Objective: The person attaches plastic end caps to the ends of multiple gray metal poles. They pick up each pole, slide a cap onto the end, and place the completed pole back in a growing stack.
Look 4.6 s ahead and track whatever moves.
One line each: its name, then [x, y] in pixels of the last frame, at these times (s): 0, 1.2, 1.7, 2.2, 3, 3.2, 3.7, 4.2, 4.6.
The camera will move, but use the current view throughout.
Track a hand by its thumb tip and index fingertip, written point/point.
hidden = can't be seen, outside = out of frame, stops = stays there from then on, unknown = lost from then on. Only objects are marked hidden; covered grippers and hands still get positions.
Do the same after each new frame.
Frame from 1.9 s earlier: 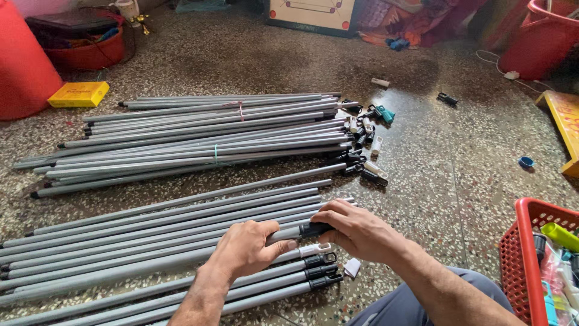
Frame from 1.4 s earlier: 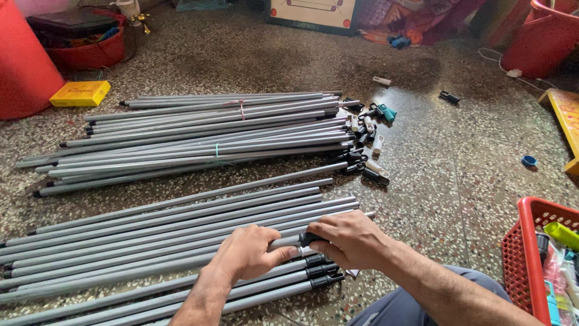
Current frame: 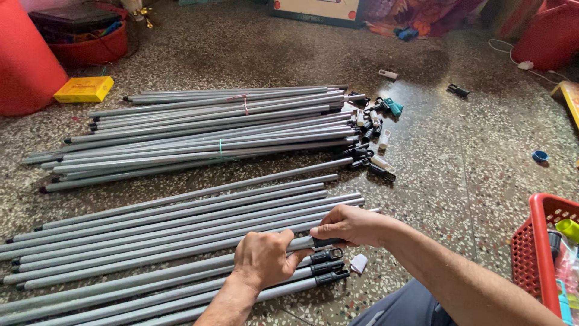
gray metal pole: [158, 276] [154, 268] [163, 267] [163, 267] [166, 265] [169, 269] [199, 267] stops
black plastic end cap: [326, 242] [312, 227] [314, 229] [320, 225] [312, 231] [313, 236] [317, 239] stops
gray metal pole: [190, 254] [190, 254] [190, 254] [190, 254] [190, 254] [190, 245] [189, 244] stops
left hand: [310, 253]/[284, 252] [296, 243]/[273, 245] [293, 247]/[278, 243] [301, 243]/[281, 240] [291, 241]/[283, 235] [294, 243]/[286, 238] [289, 235]/[284, 225] [290, 213]/[283, 211] [291, 214]/[274, 210]
right hand: [311, 232]/[328, 249] [300, 239]/[326, 225] [300, 238]/[330, 232] [305, 236]/[323, 225] [346, 221]/[344, 213] [351, 222]/[347, 211] [343, 221]/[339, 212] [303, 213]/[299, 202] [317, 209]/[314, 198]

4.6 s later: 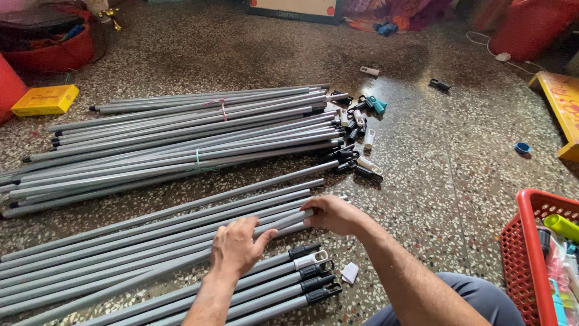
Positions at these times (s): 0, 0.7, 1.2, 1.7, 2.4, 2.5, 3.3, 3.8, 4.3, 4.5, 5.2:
gray metal pole: [163, 269] [182, 258] [179, 255] [171, 259] [158, 283] [161, 284] [164, 285] [157, 291] [153, 298] [153, 299] [148, 297]
black plastic end cap: [368, 175] [362, 172] [354, 178] [336, 167] [334, 231] [337, 233] [337, 232] [334, 241] [332, 249] [329, 247] [324, 240]
white plastic end cap: [368, 165] [368, 165] [360, 164] [360, 170] [359, 189] stops
left hand: [275, 231]/[257, 227] [283, 225]/[277, 218] [285, 220]/[275, 209] [277, 220]/[274, 215] [297, 247]/[294, 229] [298, 249]/[298, 225] [304, 246]/[305, 226] [309, 254]/[304, 236] [308, 264]/[305, 244] [306, 262]/[305, 242] [295, 262]/[277, 261]
right hand: [304, 223]/[300, 210] [356, 184]/[373, 169] [351, 187]/[356, 174] [330, 178]/[331, 162] [322, 244]/[313, 218] [326, 246]/[314, 219] [330, 245]/[316, 223] [327, 256]/[313, 234] [326, 263]/[314, 242] [320, 264]/[313, 246] [313, 254]/[312, 240]

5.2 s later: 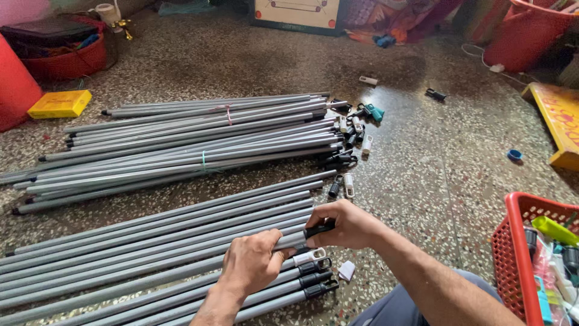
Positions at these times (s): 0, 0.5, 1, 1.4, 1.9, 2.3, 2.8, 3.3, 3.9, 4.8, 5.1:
gray metal pole: [158, 280] [172, 272] [184, 269] [176, 277] [176, 278] [174, 281] [161, 284] [158, 284] [141, 284] [146, 291] [152, 286]
black plastic end cap: [319, 228] [310, 229] [290, 230] [296, 231] [306, 232] [305, 238] [302, 252] [304, 251] [307, 235] [306, 231] [305, 230]
left hand: [293, 250]/[277, 250] [286, 242]/[278, 249] [275, 246]/[264, 252] [278, 246]/[266, 247] [290, 242]/[279, 241] [289, 252]/[282, 247] [284, 260]/[277, 255] [290, 255]/[282, 252] [277, 252]/[264, 247] [274, 258]/[266, 256] [274, 258]/[266, 257]
right hand: [309, 244]/[310, 232] [303, 236]/[301, 228] [298, 232]/[294, 219] [301, 222]/[304, 226] [307, 218]/[313, 231] [305, 256]/[298, 229] [312, 260]/[311, 248] [314, 263]/[316, 255] [302, 247]/[301, 230] [293, 250]/[305, 252] [291, 247]/[312, 255]

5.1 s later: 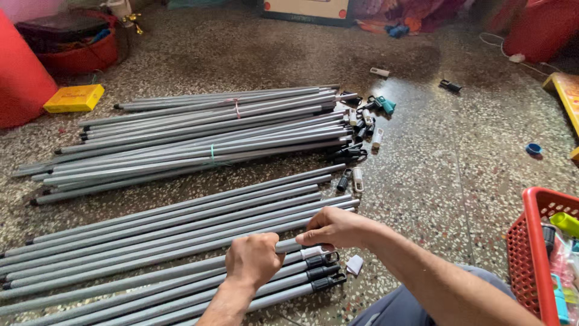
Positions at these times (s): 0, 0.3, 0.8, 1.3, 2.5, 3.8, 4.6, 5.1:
gray metal pole: [154, 275] [156, 267] [157, 267] [174, 262] [173, 270] stops
gray metal pole: [176, 251] [176, 251] [176, 251] [176, 251] [171, 248] [186, 230] [182, 230] [174, 230]
black plastic end cap: [344, 181] [344, 181] [344, 181] [344, 181] [344, 181] [343, 180] [341, 189] [342, 193]
left hand: [279, 251]/[271, 249] [290, 239]/[265, 234] [284, 225]/[263, 228] [253, 237]/[252, 227] [218, 244]/[221, 227] [282, 218]/[279, 206] [272, 218]/[271, 207] [271, 219]/[272, 207]
right hand: [296, 239]/[317, 248] [303, 209]/[306, 217] [320, 213]/[316, 207] [321, 223]/[315, 216] [328, 222]/[320, 217] [330, 191]/[334, 180] [345, 195]/[342, 180] [350, 190]/[342, 185]

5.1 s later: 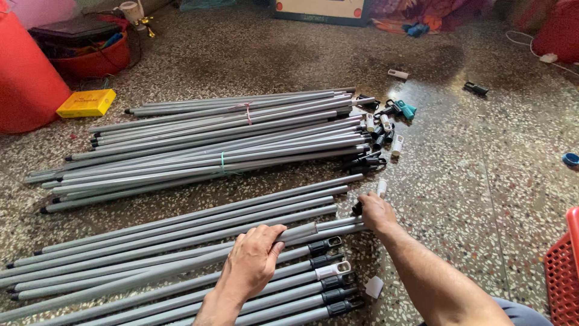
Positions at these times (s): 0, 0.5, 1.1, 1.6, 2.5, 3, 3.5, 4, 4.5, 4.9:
gray metal pole: [172, 268] [167, 272] [167, 279] [168, 297] [156, 303] [147, 308] [150, 307] [155, 304] [157, 308] [158, 302]
black plastic end cap: [359, 207] [348, 199] [335, 256] [332, 260] [329, 258] [329, 263] [333, 258] [334, 261] [332, 262] [337, 252]
left hand: [282, 244]/[283, 230] [289, 248]/[281, 235] [280, 250]/[281, 234] [290, 271]/[282, 255] [301, 271]/[293, 250] [305, 273]/[293, 259] [309, 274]/[297, 260] [308, 278]/[300, 263] [313, 279]/[305, 263] [308, 272]/[292, 260]
right hand: [368, 206]/[359, 199] [349, 209]/[352, 198] [336, 271]/[329, 249] [328, 277]/[328, 251] [319, 274]/[317, 249] [320, 281]/[315, 253] [323, 274]/[316, 253] [324, 279]/[319, 257] [322, 278]/[318, 259] [331, 269]/[323, 247]

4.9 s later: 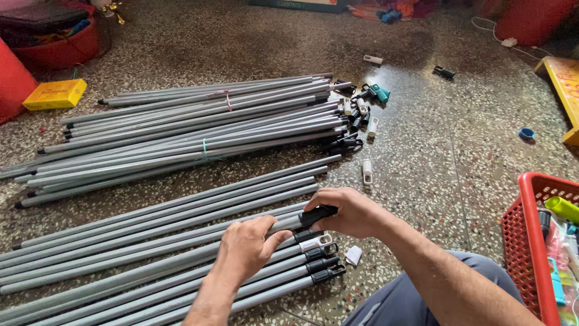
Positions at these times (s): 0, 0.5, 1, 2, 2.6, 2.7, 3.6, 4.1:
gray metal pole: [154, 268] [154, 273] [150, 272] [162, 260] [158, 263] [159, 262] [145, 269] [138, 266]
black plastic end cap: [318, 215] [317, 219] [307, 222] [293, 213] [296, 218] [295, 216] [301, 215] [297, 206]
left hand: [292, 234]/[277, 226] [295, 238]/[281, 229] [289, 233]/[274, 233] [276, 225]/[265, 228] [283, 232]/[271, 221] [281, 228]/[269, 218] [278, 231]/[266, 224] [271, 229]/[250, 233]
right hand: [312, 229]/[305, 211] [310, 222]/[307, 215] [311, 218]/[311, 211] [301, 216]/[300, 201] [300, 211]/[309, 214] [301, 211]/[305, 208] [305, 202]/[314, 214] [307, 208]/[306, 195]

